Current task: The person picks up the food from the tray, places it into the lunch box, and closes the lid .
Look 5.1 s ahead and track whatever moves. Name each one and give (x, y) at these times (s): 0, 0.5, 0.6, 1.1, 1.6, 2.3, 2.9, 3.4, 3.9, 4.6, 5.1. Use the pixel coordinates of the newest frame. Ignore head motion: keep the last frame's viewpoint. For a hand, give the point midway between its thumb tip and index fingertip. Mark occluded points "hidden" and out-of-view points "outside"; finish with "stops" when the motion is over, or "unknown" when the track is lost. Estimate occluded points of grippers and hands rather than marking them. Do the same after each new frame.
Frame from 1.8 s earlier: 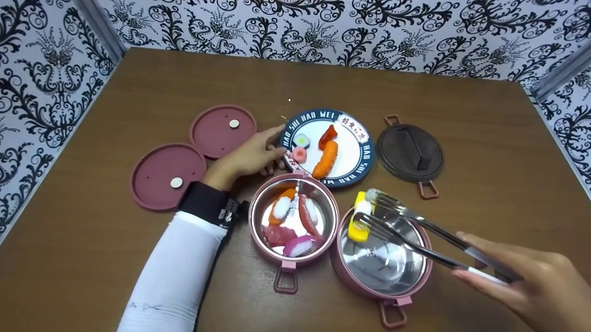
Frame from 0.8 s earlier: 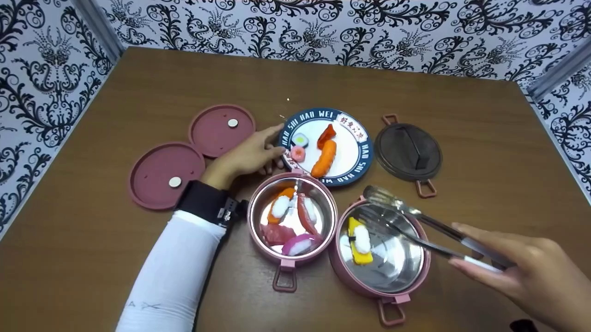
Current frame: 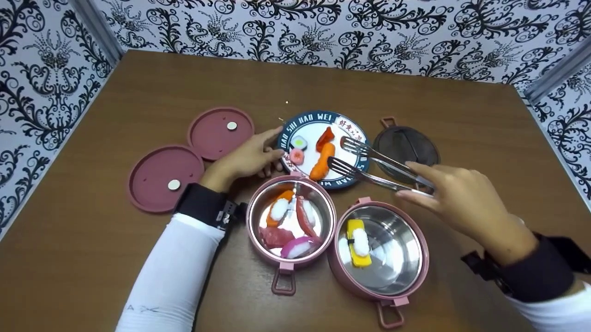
metal tongs with white handles: (388, 172) (380, 167) (379, 167) (375, 168) (373, 165) (377, 158) (389, 156) (413, 158) (435, 193) (432, 242) (433, 238)
orange toy sausage: (323, 162) (323, 162) (323, 162) (321, 165) (322, 165) (327, 161) (333, 156) (351, 153) (362, 186) (358, 247) (349, 238)
right hand: (404, 184) (392, 174) (389, 174) (381, 177) (376, 178) (377, 170) (391, 169) (418, 171) (444, 208) (444, 253) (443, 246)

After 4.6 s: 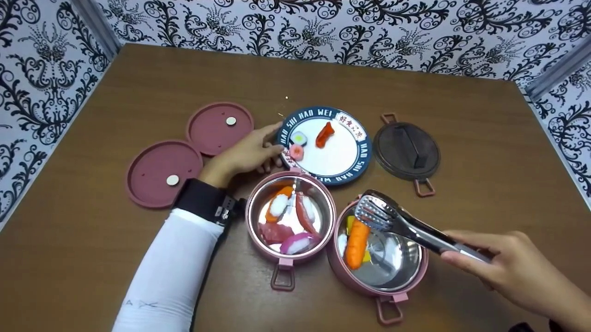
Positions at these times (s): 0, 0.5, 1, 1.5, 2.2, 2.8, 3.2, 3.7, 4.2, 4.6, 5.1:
metal tongs with white handles: (432, 239) (433, 234) (414, 194) (386, 165) (374, 151) (368, 152) (368, 152) (384, 159) (428, 211) (449, 245) (455, 258)
orange toy sausage: (357, 243) (349, 234) stops
red toy meat strip: (324, 135) (324, 135) (324, 135) (324, 135) (324, 135) (327, 130) (328, 130) (338, 131) (364, 175) (382, 209) (381, 233)
right hand: (444, 250) (443, 242) (422, 206) (392, 174) (380, 157) (374, 157) (374, 159) (393, 169) (439, 222) (460, 256) (462, 264)

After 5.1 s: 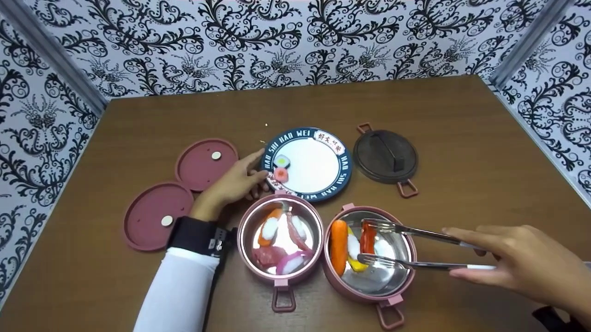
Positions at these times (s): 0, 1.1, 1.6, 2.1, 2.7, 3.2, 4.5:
metal tongs with white handles: (441, 252) (437, 246) (414, 207) (362, 178) (340, 177) (340, 178) (410, 192)
red toy meat strip: (368, 240) (368, 252) stops
small pink sushi roll: (281, 174) (281, 174) (281, 174) (281, 174) (281, 174) (281, 174) (343, 174)
right hand: (448, 256) (445, 251) (414, 212) (361, 183) (338, 181) (338, 182) (418, 200)

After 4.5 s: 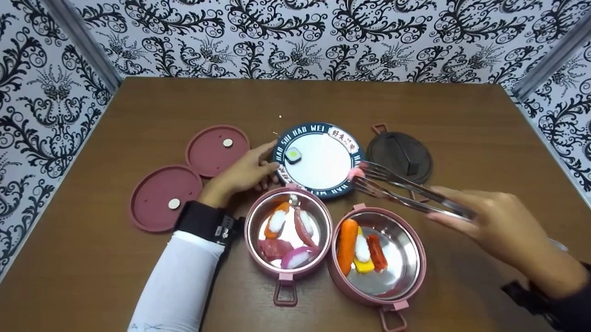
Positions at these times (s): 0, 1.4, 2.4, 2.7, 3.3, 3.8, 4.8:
metal tongs with white handles: (425, 198) (434, 227) (352, 166) (350, 166) (349, 166) (353, 168) (410, 191)
small pink sushi roll: (356, 173) (368, 230) stops
maki roll with green center: (293, 155) (293, 155) (293, 155) (293, 155) (293, 155) (296, 155) (338, 166)
right hand: (432, 207) (439, 233) (353, 170) (349, 170) (348, 171) (355, 173) (418, 200)

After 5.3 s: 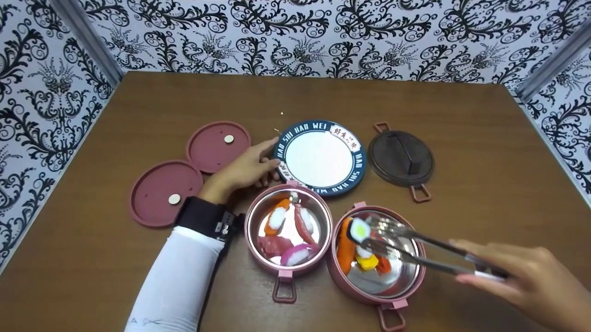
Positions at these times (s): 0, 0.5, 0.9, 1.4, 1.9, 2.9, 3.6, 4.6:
metal tongs with white handles: (443, 256) (450, 274) (453, 268) (473, 198) (474, 178) (462, 182) stops
maki roll with green center: (359, 231) (364, 252) (368, 281) stops
left hand: (282, 150) (282, 150) (282, 150) (282, 151) (282, 151) (282, 150) (281, 150) (235, 164)
right hand: (456, 265) (467, 284) (471, 276) (480, 206) (483, 178) (461, 176) (401, 187) (412, 183)

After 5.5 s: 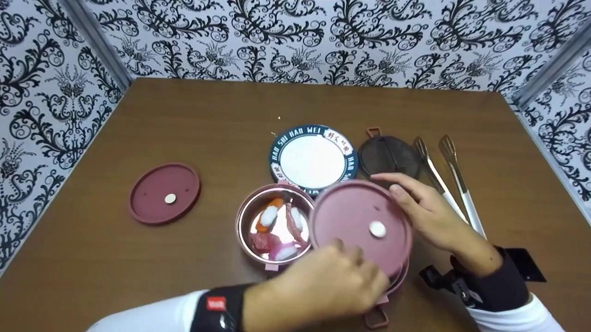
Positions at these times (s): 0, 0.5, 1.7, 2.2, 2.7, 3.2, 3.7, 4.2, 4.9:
round pink lid with white valve: (360, 231) (364, 245) (367, 234) stops
round pink lid with white valve: (164, 194) (164, 194) (164, 194) (164, 194) (164, 194) (164, 194) (164, 194) (165, 189) (224, 183)
left hand: (372, 280) (383, 298) (375, 276) (373, 253) (373, 252) (364, 238) (202, 178) (194, 200) (250, 213)
right hand: (381, 187) (368, 206) (374, 196) (360, 202) (358, 203) (358, 202) (356, 203) (356, 204) (335, 178)

